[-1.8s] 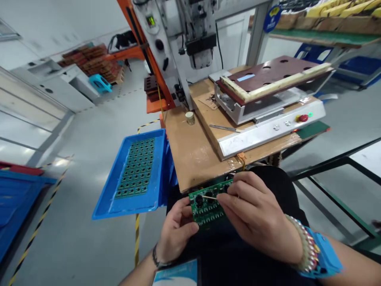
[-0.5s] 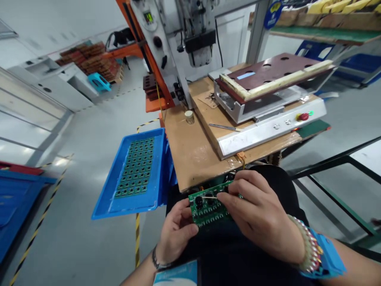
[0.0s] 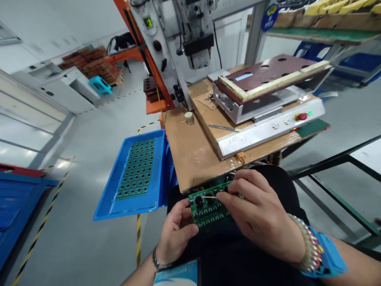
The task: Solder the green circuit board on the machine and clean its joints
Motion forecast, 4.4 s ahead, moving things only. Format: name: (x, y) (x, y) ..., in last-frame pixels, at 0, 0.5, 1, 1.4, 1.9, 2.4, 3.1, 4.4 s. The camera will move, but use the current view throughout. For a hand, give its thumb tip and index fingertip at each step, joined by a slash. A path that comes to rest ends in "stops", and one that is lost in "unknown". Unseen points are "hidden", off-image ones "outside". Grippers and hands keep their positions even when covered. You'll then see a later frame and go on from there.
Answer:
thin cotton swab: (213, 197) (212, 200) (213, 197) (211, 201) (209, 203) (209, 205) (212, 202) (210, 206)
right hand: (228, 198)/(221, 201) (227, 199)/(219, 203) (225, 198)/(218, 201) (225, 202)/(218, 205) (221, 204)/(217, 209) (222, 206)/(216, 208) (224, 203)/(219, 206) (224, 208)/(216, 210)

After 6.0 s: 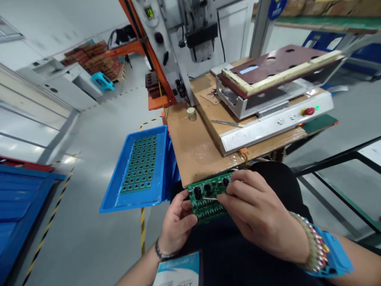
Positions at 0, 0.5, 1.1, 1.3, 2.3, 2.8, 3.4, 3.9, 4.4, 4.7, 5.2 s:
thin cotton swab: (213, 199) (213, 194) (214, 196) (213, 198) (214, 194) (213, 198) (211, 201) (212, 200) (219, 195) stops
right hand: (225, 199)/(220, 204) (225, 194)/(220, 197) (225, 198)/(219, 200) (226, 199)/(220, 202) (226, 196)/(220, 199) (225, 200)/(220, 204) (224, 204)/(217, 206) (224, 203)/(218, 204) (232, 197)/(225, 200) (233, 193)/(227, 196) (232, 195)/(224, 197)

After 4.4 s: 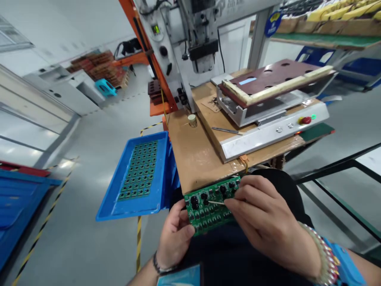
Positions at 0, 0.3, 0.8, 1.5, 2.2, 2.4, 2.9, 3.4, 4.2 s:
right hand: (233, 206)/(226, 209) (235, 202)/(229, 205) (233, 203)/(225, 206) (235, 202)/(228, 204) (236, 201)/(229, 204) (237, 200)/(229, 202) (237, 199)/(229, 202) (235, 199)/(228, 202) (232, 201)/(226, 204)

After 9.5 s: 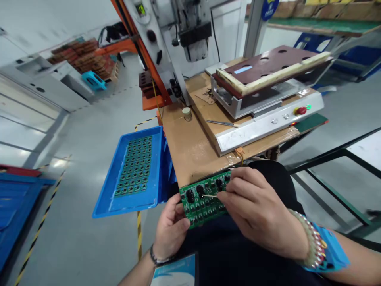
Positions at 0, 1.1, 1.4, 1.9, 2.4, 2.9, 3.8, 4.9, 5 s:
green circuit board with black components: (210, 199) (209, 200) (208, 199) (206, 197) (205, 197) (203, 200) stops
thin cotton swab: (213, 196) (215, 192) (216, 194) (214, 197) (216, 199) (228, 188) stops
left hand: (188, 219)/(183, 192) (188, 220)/(183, 192) (187, 220)/(183, 194) (186, 217)/(180, 191) (185, 219)/(177, 193) (180, 220)/(175, 194) stops
right hand: (226, 196)/(223, 205) (229, 194)/(222, 197) (229, 196)/(226, 201) (227, 198)/(223, 206) (232, 199)/(225, 204) (242, 190)/(235, 193) (243, 190)/(238, 196) (243, 189)/(235, 193) (242, 190)/(235, 194)

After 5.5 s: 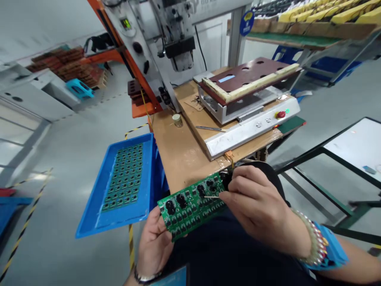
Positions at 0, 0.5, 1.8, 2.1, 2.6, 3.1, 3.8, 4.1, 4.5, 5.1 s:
thin cotton swab: (215, 197) (216, 194) (216, 196) (216, 191) (215, 190) (216, 191) (213, 193) (215, 191) (214, 194) (219, 186)
right hand: (230, 196)/(228, 205) (231, 194)/(225, 199) (231, 196)/(224, 200) (229, 193)/(223, 196) (230, 190)/(223, 195) (230, 193)/(222, 196) (227, 194)/(221, 198) (228, 192)/(221, 196) (227, 195)/(221, 200) (232, 188)/(225, 189)

